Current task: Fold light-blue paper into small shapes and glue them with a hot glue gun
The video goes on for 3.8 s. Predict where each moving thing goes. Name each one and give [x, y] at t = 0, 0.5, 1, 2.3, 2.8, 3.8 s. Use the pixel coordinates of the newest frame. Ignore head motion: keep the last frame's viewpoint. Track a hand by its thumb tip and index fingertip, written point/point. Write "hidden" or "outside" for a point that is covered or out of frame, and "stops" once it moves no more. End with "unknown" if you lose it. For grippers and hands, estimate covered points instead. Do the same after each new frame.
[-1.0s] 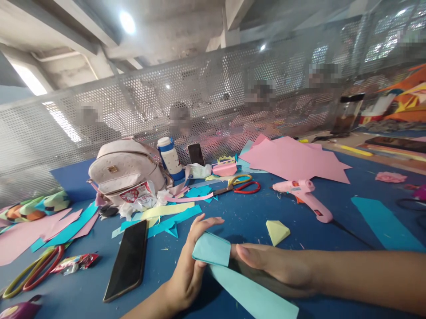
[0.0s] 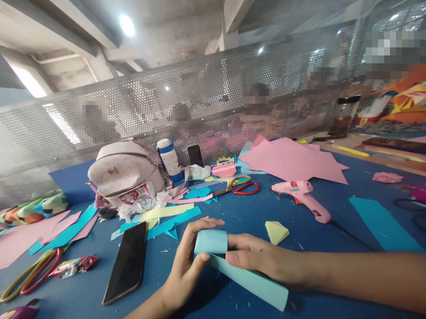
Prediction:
light-blue folded paper strip: [231, 264] [225, 262] [216, 260] [215, 242] [214, 242] [224, 244]
left hand: [206, 256]/[212, 228] [211, 252]/[210, 225] [227, 279]/[221, 240] [222, 257]/[222, 225] [219, 269]/[214, 218] [237, 288]/[221, 245]
right hand: [224, 258]/[206, 256] [235, 284]/[207, 267] [237, 290]/[222, 291] [228, 234]/[222, 238] [225, 240]/[225, 244] [231, 241]/[229, 237]

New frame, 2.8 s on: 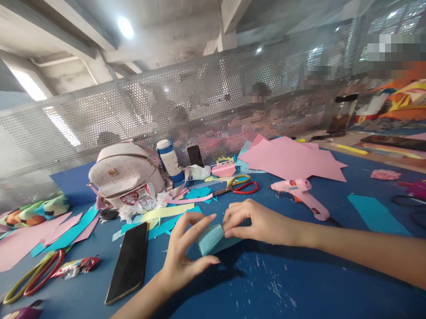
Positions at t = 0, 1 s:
light-blue folded paper strip: [214, 239] [224, 241]
left hand: [219, 265]/[214, 216] [237, 282]/[221, 242]

